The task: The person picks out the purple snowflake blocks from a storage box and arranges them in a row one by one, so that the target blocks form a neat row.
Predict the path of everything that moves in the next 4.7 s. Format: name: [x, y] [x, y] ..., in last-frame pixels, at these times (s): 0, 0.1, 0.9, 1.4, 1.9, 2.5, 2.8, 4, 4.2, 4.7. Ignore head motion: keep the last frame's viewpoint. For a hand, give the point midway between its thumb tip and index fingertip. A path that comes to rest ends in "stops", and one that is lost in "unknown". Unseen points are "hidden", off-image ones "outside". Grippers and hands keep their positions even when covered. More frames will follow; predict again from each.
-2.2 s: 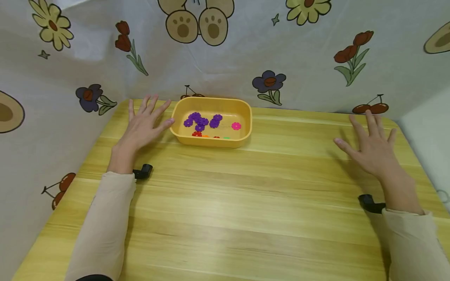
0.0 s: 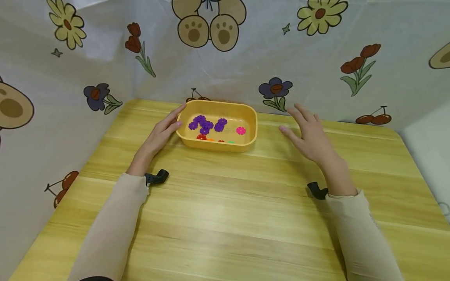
purple snowflake block: [219, 126] [219, 126] [219, 126] [219, 126] [221, 126] [220, 127] [222, 124] [268, 120] [268, 126] [265, 130]
right hand: [287, 118] [281, 117] [233, 114] [219, 126] [219, 129] [220, 130] [223, 127] [269, 122] [270, 127] [269, 126]

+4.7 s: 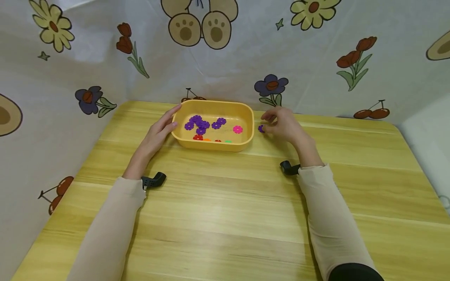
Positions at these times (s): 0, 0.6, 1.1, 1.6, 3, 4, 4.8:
purple snowflake block: [205, 125] [205, 125] [205, 125] [204, 124] [216, 125] [255, 113] [275, 128]
right hand: [265, 124] [242, 109] [211, 117] [205, 124] [216, 125] [254, 112] [275, 128]

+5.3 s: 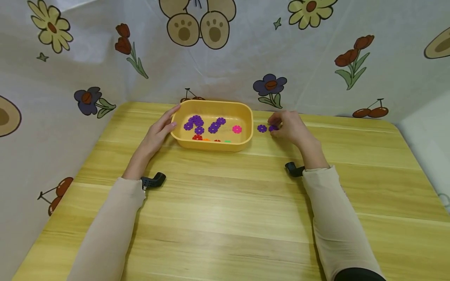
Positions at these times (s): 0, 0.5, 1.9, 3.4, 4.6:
purple snowflake block: [212, 130] [212, 130] [212, 130] [214, 124] [256, 117]
right hand: [274, 128] [274, 122] [222, 120] [214, 125] [256, 116]

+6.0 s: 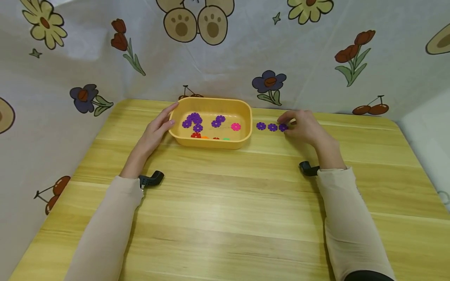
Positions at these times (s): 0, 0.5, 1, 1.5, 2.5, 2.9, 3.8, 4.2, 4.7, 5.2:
purple snowflake block: [220, 119] [220, 119] [220, 119] [220, 119] [220, 119] [219, 119] [219, 118] [224, 113] [236, 112] [255, 111]
right hand: [286, 127] [287, 127] [286, 114] [264, 108] [223, 117] [220, 120] [221, 118] [224, 114] [236, 113] [255, 111]

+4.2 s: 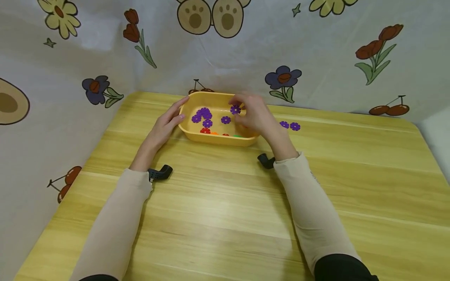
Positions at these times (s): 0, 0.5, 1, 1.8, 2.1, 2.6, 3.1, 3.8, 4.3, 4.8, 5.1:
purple snowflake block: [236, 109] [248, 109] [268, 108] [311, 118] [308, 126] stops
right hand: [235, 111] [248, 110] [268, 109] [312, 118] [310, 126] [309, 127] [308, 127] [305, 115] [283, 103] [255, 100] [244, 107]

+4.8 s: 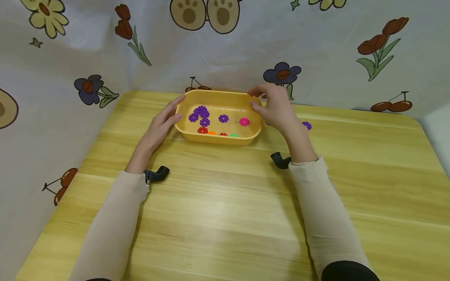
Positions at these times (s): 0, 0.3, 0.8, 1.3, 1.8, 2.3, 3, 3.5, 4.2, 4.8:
purple snowflake block: [224, 118] [224, 118] [224, 118] [222, 118] [224, 115] [229, 109] [254, 107] [274, 110] [306, 119] [319, 125]
right hand: [253, 98] [242, 105] [225, 117] [222, 117] [223, 115] [230, 109] [257, 106] [277, 108] [310, 118] [322, 124]

